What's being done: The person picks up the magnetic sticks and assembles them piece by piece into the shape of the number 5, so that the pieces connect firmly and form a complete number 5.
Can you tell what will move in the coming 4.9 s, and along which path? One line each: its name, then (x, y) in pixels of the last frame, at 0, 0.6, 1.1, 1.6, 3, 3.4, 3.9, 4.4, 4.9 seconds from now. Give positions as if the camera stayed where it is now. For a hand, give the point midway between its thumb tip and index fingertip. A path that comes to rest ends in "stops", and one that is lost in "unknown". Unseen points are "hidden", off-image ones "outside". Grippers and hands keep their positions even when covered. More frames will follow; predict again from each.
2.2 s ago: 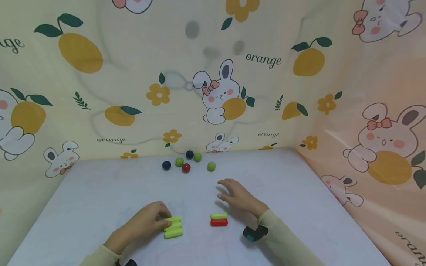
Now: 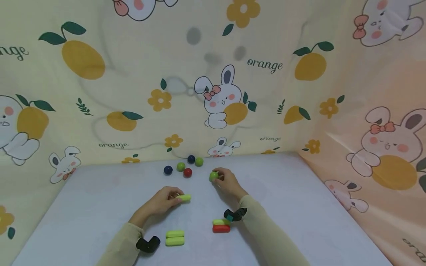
lime green magnetic stick: (184, 198) (183, 195) (183, 196) (183, 196) (187, 196) (187, 196) (190, 194) stops
green magnetic ball: (214, 176) (214, 181) (210, 186) (203, 192) (199, 194) (199, 195) (202, 193) stops
left hand: (186, 198) (186, 196) (186, 196) (186, 196) (189, 196) (190, 196) (186, 192) (180, 185) (178, 167)
right hand: (217, 175) (217, 182) (214, 185) (207, 192) (203, 193) (201, 194) (204, 193) stops

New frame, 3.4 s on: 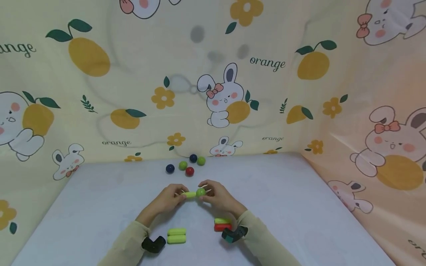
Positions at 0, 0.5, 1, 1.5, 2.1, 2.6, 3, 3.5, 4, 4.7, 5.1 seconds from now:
green magnetic ball: (183, 166) (183, 166) (183, 166) (183, 166) (183, 165) (183, 166) (179, 162) (177, 169) (177, 186) (180, 193) (181, 193)
left hand: (192, 195) (188, 190) (182, 183) (180, 166) (188, 163) (187, 166) (184, 161) (181, 167) (182, 186) (185, 193) (186, 193)

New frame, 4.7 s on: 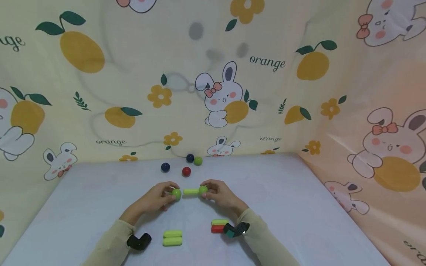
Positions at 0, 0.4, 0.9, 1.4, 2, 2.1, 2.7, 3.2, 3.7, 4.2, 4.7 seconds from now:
left hand: (182, 193) (183, 193) (183, 193) (184, 194) (182, 191) (182, 190) (185, 197) (182, 205) (179, 210) (179, 224) (180, 230)

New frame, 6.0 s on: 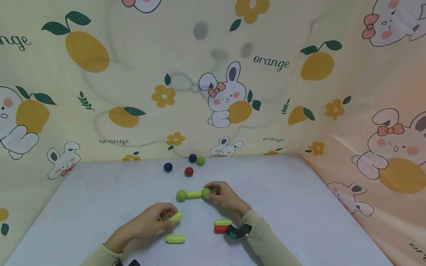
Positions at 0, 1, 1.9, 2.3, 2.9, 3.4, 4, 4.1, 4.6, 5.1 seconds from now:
lime green magnetic stick: (174, 219) (180, 211) stops
left hand: (182, 221) (186, 212) (187, 210) (187, 209) (188, 208) (186, 208) (186, 208) (186, 208) (184, 207) (178, 200)

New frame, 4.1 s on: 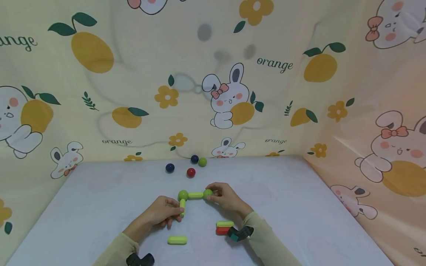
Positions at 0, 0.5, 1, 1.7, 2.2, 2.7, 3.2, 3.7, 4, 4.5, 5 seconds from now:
dark blue magnetic ball: (170, 168) (170, 168) (170, 168) (170, 168) (170, 168) (170, 168) (170, 168) (172, 170) (172, 172) (163, 179) (169, 189)
left hand: (188, 209) (186, 208) (180, 201) (170, 186) (174, 178) (175, 168) (174, 158) (177, 169) (176, 171) (168, 178) (175, 188)

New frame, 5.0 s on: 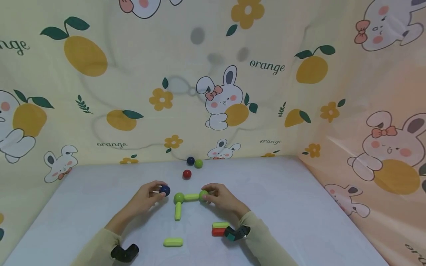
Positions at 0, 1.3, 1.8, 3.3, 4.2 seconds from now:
dark blue magnetic ball: (164, 191) (168, 215) (167, 220) (177, 224) (179, 222)
left hand: (170, 190) (174, 214) (174, 219) (180, 224) (181, 223)
right hand: (205, 193) (188, 205) (182, 211) stops

